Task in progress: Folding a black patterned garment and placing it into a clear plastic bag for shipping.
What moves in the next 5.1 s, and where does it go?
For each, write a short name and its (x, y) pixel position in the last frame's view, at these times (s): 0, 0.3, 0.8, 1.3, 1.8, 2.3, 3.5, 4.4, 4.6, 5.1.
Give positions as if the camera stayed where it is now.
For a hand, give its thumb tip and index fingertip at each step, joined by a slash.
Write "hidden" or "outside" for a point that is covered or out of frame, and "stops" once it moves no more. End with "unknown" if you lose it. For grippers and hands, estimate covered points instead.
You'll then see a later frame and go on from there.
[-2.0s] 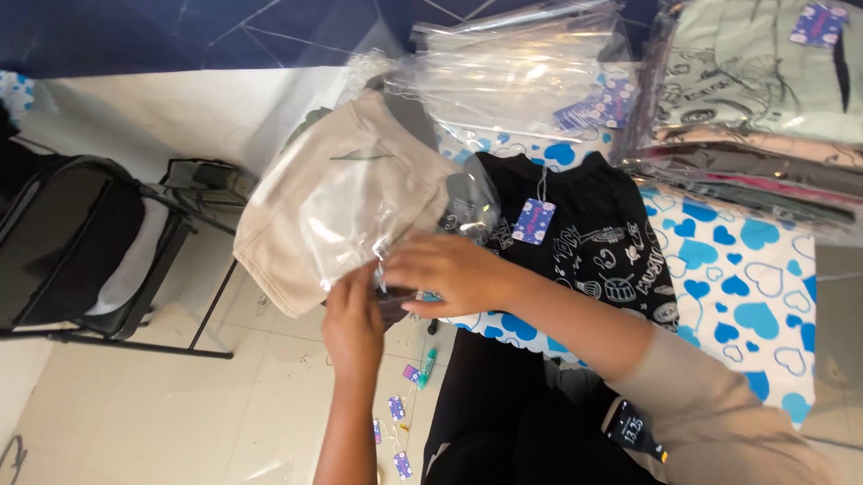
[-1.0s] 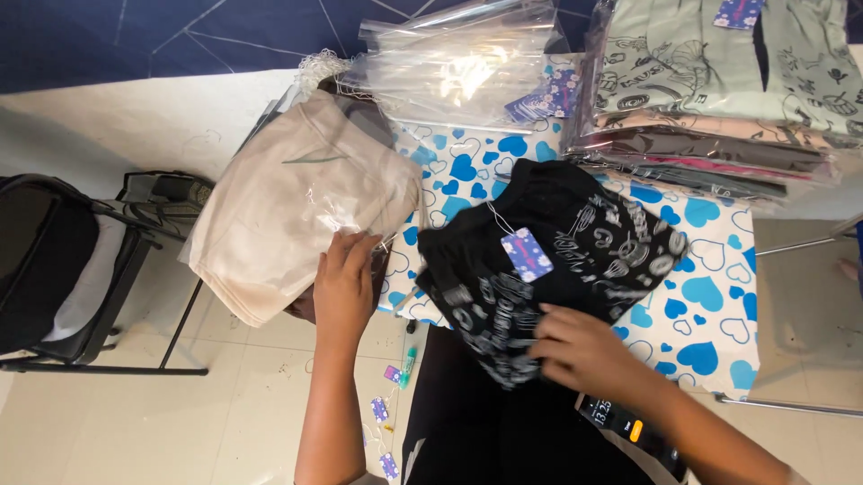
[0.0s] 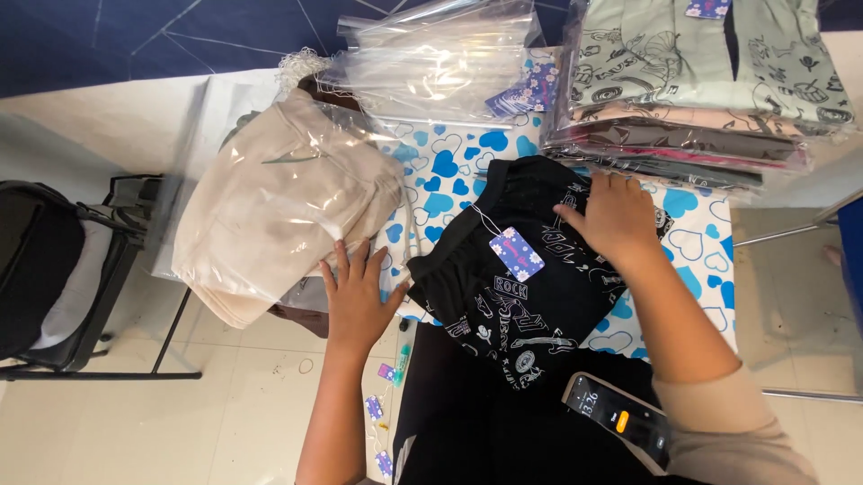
black patterned shorts: (537, 267) (534, 270) (512, 284) (537, 282) (626, 300) (629, 305) (594, 285) (546, 263) (540, 262) (547, 258)
clear plastic bag: (276, 195) (253, 197) (207, 212) (307, 209) (413, 194) (439, 192) (441, 208) (426, 221) (434, 227) (436, 230)
left hand: (406, 285)/(384, 250) (400, 293)/(390, 261) (420, 306)/(399, 266) (390, 289)/(380, 288) (456, 263)/(464, 247) (516, 258)/(523, 232) (505, 266)/(513, 240) (522, 296)/(532, 264) (524, 302)/(534, 266) (513, 297)/(520, 256)
right hand: (556, 206)/(590, 181) (545, 210)/(568, 183) (449, 318)/(479, 260) (521, 296)/(509, 260) (659, 285)/(615, 243) (579, 266)/(562, 246) (527, 259)/(536, 234) (533, 222)/(523, 195) (513, 230)/(519, 198) (464, 292)/(452, 259)

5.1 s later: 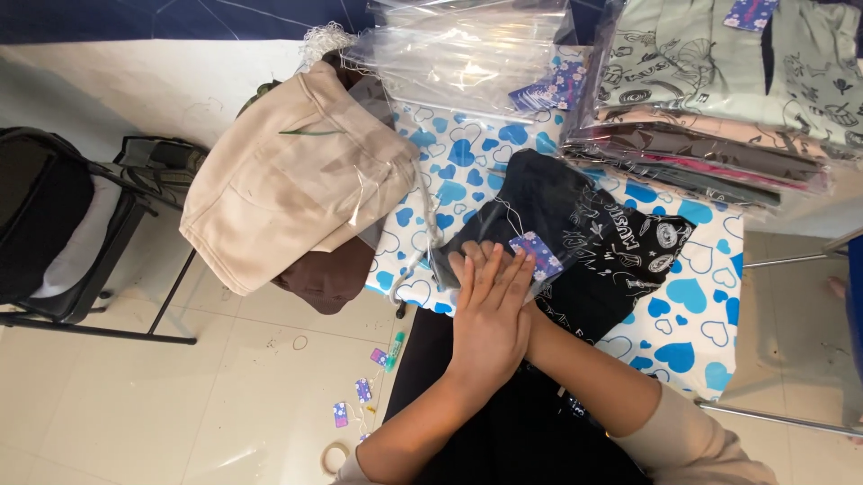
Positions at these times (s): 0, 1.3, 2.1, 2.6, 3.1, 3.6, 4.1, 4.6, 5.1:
black patterned shorts: (560, 256) (545, 249) (487, 240) (468, 263) (513, 285) (536, 281) (526, 287) (517, 291) (524, 298)
clear plastic bag: (452, 216) (464, 208) (426, 219) (434, 256) (473, 270) (496, 278) (499, 286) (503, 291) (503, 292)
left hand: (522, 290)/(534, 249) (531, 287)/(540, 253) (406, 301)/(425, 299) (449, 326)/(453, 317) (498, 352)/(503, 331) (538, 365)/(536, 348) (481, 349)/(479, 332) (472, 339)/(484, 327) (471, 334)/(484, 323)
right hand: (471, 281)/(463, 247) (608, 268)/(571, 255) (522, 272)/(499, 273) (487, 290)/(478, 290) (574, 300)/(548, 301) (560, 321)/(556, 314) (568, 325)/(572, 322) (526, 299)/(518, 256) (462, 215)/(474, 204)

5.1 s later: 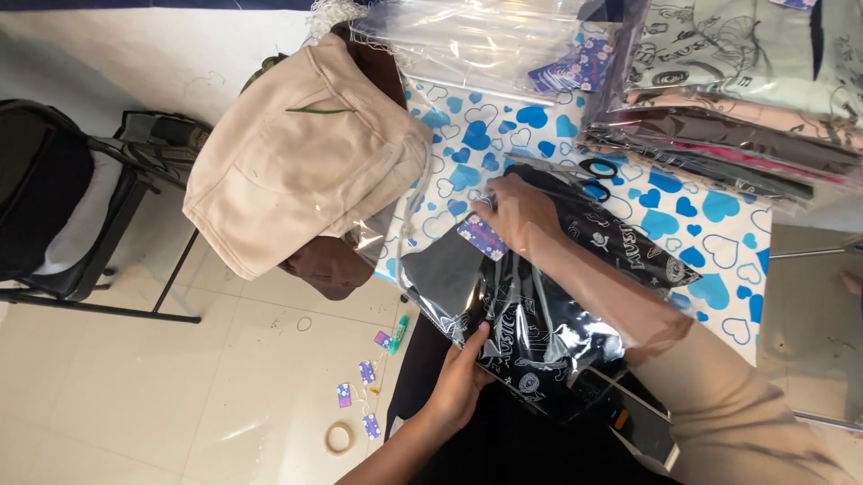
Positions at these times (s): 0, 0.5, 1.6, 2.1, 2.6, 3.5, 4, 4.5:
black patterned shorts: (539, 290) (533, 278) (533, 277) (531, 276) (537, 274) (545, 272) (545, 274) (524, 268)
left hand: (485, 325)/(498, 314) (485, 325)/(501, 317) (483, 322)/(494, 314) (484, 324)/(496, 319) (483, 323)/(494, 320) (486, 324)/(496, 319) (499, 335)/(496, 312) (503, 340)/(496, 314)
right hand: (477, 201)/(489, 190) (479, 247)/(469, 216) (499, 222)/(492, 208) (477, 218)/(472, 213) (487, 225)/(475, 211) (481, 214)/(471, 213) (474, 211)/(484, 213) (447, 214)/(453, 203)

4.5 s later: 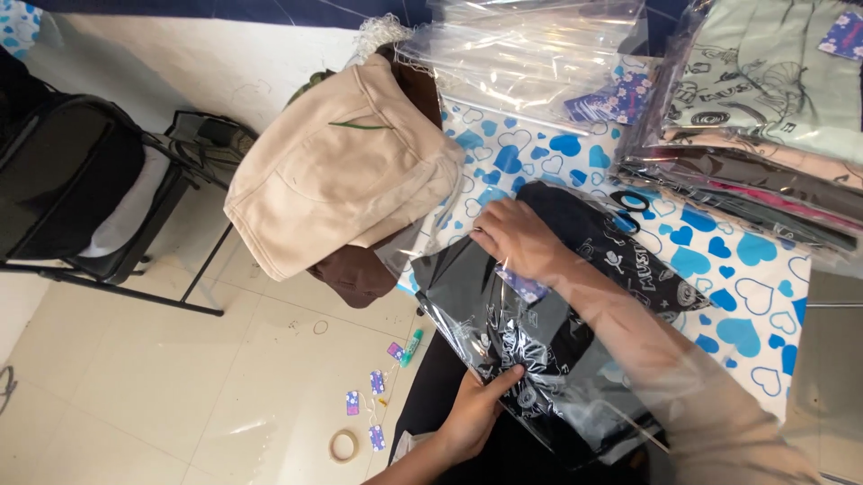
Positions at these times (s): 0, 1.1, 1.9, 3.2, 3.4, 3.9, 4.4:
left hand: (520, 367)/(514, 340) (516, 370)/(511, 344) (516, 368)/(521, 355) stops
right hand: (473, 236)/(479, 226) (495, 250)/(492, 226) (500, 226)/(484, 216) (487, 233)/(488, 225) (488, 231)/(483, 224) (491, 234)/(485, 229) (546, 367)/(540, 291)

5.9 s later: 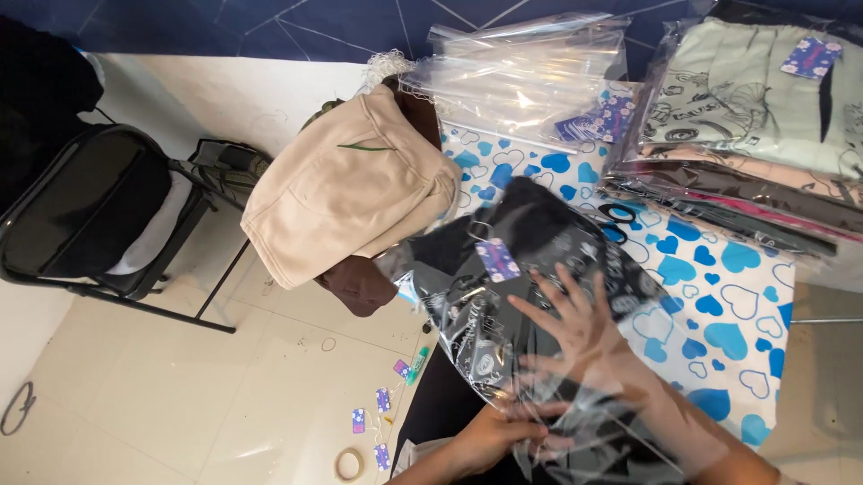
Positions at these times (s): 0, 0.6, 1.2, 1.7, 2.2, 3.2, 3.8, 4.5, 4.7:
black patterned shorts: (529, 286) (541, 277) (533, 273) (521, 275) (525, 273) (530, 280) (533, 277) (520, 270) (521, 273)
clear plastic bag: (546, 330) (577, 334) (569, 319) (559, 320) (562, 322) (566, 318) (575, 319) (539, 305) (537, 307)
left hand: (546, 428)/(556, 386) (527, 475)/(548, 457) (505, 284)/(476, 240) (505, 283)/(470, 237) (465, 279)/(456, 245) (536, 213)/(534, 182) (506, 187)/(522, 169) (492, 348)/(504, 332) (502, 372)/(510, 352)
right hand: (520, 365)/(511, 299) (551, 358)/(537, 291) (540, 263)/(534, 225) (524, 249)/(518, 212) (536, 323)/(528, 273) (572, 263)/(589, 224) (676, 336)/(668, 292) (497, 398)/(493, 323) (554, 369)/(520, 318)

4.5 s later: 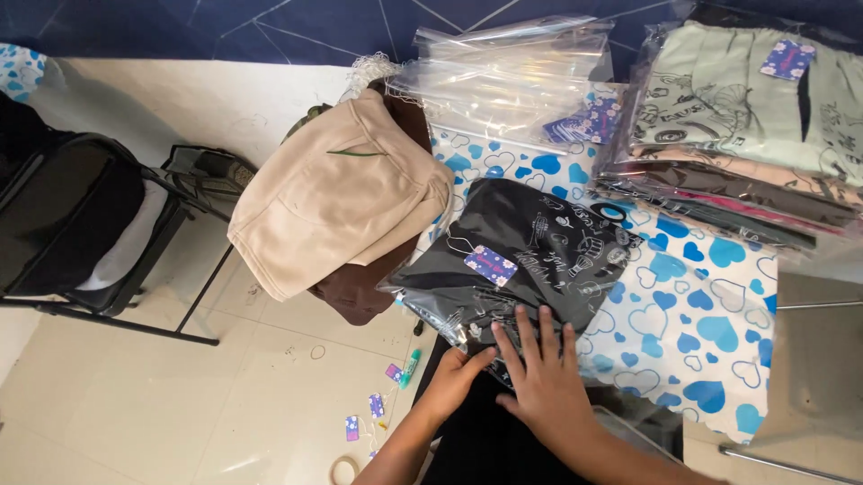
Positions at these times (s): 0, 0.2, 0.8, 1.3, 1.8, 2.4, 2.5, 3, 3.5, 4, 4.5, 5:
black patterned shorts: (519, 269) (520, 272) (509, 250) (499, 232) (505, 230) (499, 236) (501, 237) (506, 235) (506, 239) (514, 259) (524, 269) (527, 279)
clear plastic bag: (539, 303) (538, 305) (564, 266) (524, 286) (527, 291) (521, 291) (523, 293) (522, 288) (526, 295) (535, 328) (542, 341) (540, 352)
left hand: (495, 349)/(505, 332) (506, 372)/(512, 352) (505, 313)/(518, 279) (449, 257)/(391, 215) (490, 299)/(477, 248) (493, 222)/(475, 177) (470, 230)/(465, 191) (453, 357)/(460, 342) (464, 401)/(469, 369) (444, 418)/(455, 394) (447, 391)/(455, 382) (476, 441)/(476, 412)
right hand: (501, 398)/(496, 325) (556, 366)/(523, 318) (611, 205)/(583, 181) (603, 255)/(603, 243) (565, 298)/(571, 253) (523, 219)/(526, 183) (555, 218)/(552, 180) (655, 334)/(619, 306) (640, 410)/(617, 347) (651, 420)/(635, 391) (636, 384)/(611, 366) (638, 410)/(628, 372)

